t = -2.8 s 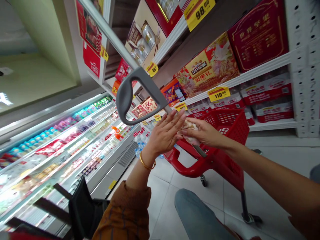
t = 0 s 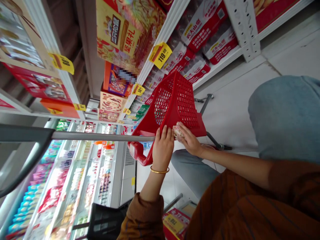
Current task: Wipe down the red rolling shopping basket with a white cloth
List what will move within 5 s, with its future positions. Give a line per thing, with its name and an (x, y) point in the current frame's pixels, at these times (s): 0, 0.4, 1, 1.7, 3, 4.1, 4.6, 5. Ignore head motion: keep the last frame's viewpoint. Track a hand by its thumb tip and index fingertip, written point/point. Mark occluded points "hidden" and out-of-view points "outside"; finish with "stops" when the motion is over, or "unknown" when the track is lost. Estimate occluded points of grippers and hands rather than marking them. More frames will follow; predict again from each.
white cloth: (178, 134) (177, 138) (177, 135) (185, 134) (191, 126) (192, 126) (197, 129) (195, 123)
left hand: (172, 139)/(174, 129) (171, 142)/(172, 132) (171, 141)/(173, 131) (171, 141)/(172, 132) (187, 133)/(187, 124) (186, 133)/(187, 125) (194, 125)/(193, 118) (193, 127)/(193, 119)
right hand: (179, 137)/(177, 126) (180, 143)/(176, 134) (179, 139)/(176, 128) (188, 137)/(184, 129) (193, 132)/(191, 123) (194, 130)/(190, 122) (199, 134)/(195, 127) (196, 127)/(193, 121)

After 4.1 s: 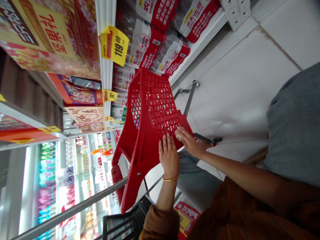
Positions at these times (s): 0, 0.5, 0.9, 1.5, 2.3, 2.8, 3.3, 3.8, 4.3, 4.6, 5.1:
white cloth: (178, 135) (186, 134) (182, 129) (183, 120) (176, 114) (177, 123) (171, 116) (170, 121) (171, 130) (158, 113) (163, 125)
red rolling shopping basket: (150, 125) (150, 123) (150, 124) (149, 124) (149, 124) (148, 123) (149, 121) (149, 120) (149, 119) stops
left hand: (172, 147)/(172, 136) (180, 135)/(178, 125) (180, 135)/(178, 125) (179, 136)/(177, 126) (173, 129)/(170, 119) (171, 131)/(168, 121) (166, 131)/(162, 120) (163, 134)/(162, 122) (163, 133)/(158, 121) (160, 135)/(158, 122) (158, 138)/(157, 124)
right hand: (181, 139)/(175, 130) (189, 140)/(183, 132) (183, 133)/(179, 126) (182, 122)/(180, 115) (178, 117)/(174, 109) (180, 130)/(173, 123) (173, 119)/(169, 110) (173, 128)/(166, 122) (176, 137)/(169, 132) (159, 121)/(153, 112) (167, 131)/(159, 128)

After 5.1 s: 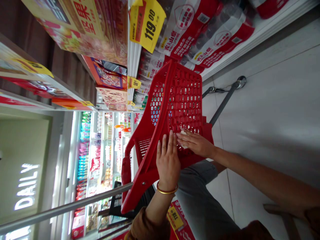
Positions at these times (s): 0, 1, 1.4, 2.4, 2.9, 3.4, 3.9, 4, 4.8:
white cloth: (182, 137) (179, 137) (186, 150) (183, 113) (183, 126) (189, 125) (188, 105) (188, 107) (196, 85)
red rolling shopping basket: (169, 123) (169, 123) (167, 123) (167, 129) stops
left hand: (172, 151)/(175, 135) (168, 152)/(171, 134) (175, 128)/(178, 113) (174, 133)/(177, 118) (173, 140)/(176, 125) (178, 121)/(180, 107) (177, 122)/(179, 108) (177, 122)/(180, 109) (181, 114)/(181, 101)
right hand: (185, 145)/(176, 140) (183, 145)/(173, 140) (190, 155)/(180, 154) (184, 123)/(176, 114) (185, 137)/(177, 131) (191, 133)/(185, 124) (188, 113)/(182, 104) (188, 117)/(182, 108) (195, 90)/(193, 80)

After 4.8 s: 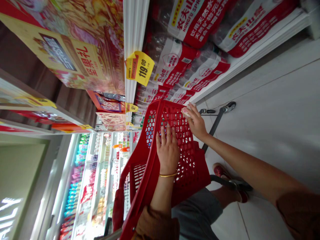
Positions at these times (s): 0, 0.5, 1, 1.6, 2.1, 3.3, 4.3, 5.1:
white cloth: (186, 113) (184, 124) (184, 137) (177, 122) (176, 126) (166, 122) (169, 119) (185, 117)
left hand: (175, 141)/(174, 128) (175, 141)/(175, 129) (174, 142)/(173, 131) (168, 145)/(169, 132) (164, 146)/(165, 132) (163, 146)/(161, 135) (167, 147)/(160, 134) (177, 144)/(173, 127)
right hand: (187, 117)/(183, 108) (186, 129)/(181, 121) (186, 143)/(179, 136) (177, 129)/(170, 123) (177, 133)/(170, 126) (166, 126)/(161, 118) (169, 125)/(163, 117) (183, 123)/(182, 110)

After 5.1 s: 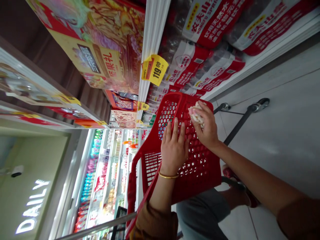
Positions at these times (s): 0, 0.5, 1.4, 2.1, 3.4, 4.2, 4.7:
white cloth: (197, 115) (189, 110) (188, 120) (186, 135) (191, 126) (187, 136) (169, 153)
red rolling shopping basket: (175, 153) (176, 152) (176, 154) (175, 154) (173, 152) (170, 151) (167, 155)
left hand: (187, 140)/(185, 125) (187, 143)/(183, 126) (189, 146)/(181, 126) (192, 147)/(180, 124) (176, 163)/(165, 142) (162, 173)/(157, 159) (164, 175)/(160, 161)
right hand: (194, 121)/(194, 108) (189, 118)/(181, 107) (188, 128)/(181, 118) (186, 148)/(179, 140) (176, 135)/(168, 133) (174, 146)/(166, 143) (171, 160)/(163, 157)

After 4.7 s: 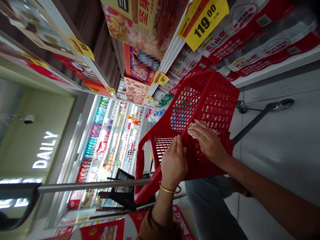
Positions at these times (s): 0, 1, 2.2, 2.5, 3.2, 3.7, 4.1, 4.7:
white cloth: (194, 128) (202, 149) (173, 178) (166, 171) (181, 163) (172, 166) (183, 164) (177, 165)
red rolling shopping basket: (190, 130) (184, 141) (187, 165) (184, 163) (175, 159) (172, 161) stops
left hand: (183, 149)/(181, 135) (191, 165)/(188, 146) (167, 173)/(167, 161) (166, 172)/(165, 159) (167, 173)/(165, 162) (168, 176)/(165, 165) stops
right hand: (195, 136)/(186, 131) (208, 156)/(197, 146) (176, 184)/(169, 173) (168, 174)/(161, 164) (179, 167)/(178, 156) (168, 169)/(171, 160) (180, 167)/(180, 157) (175, 169)/(174, 156)

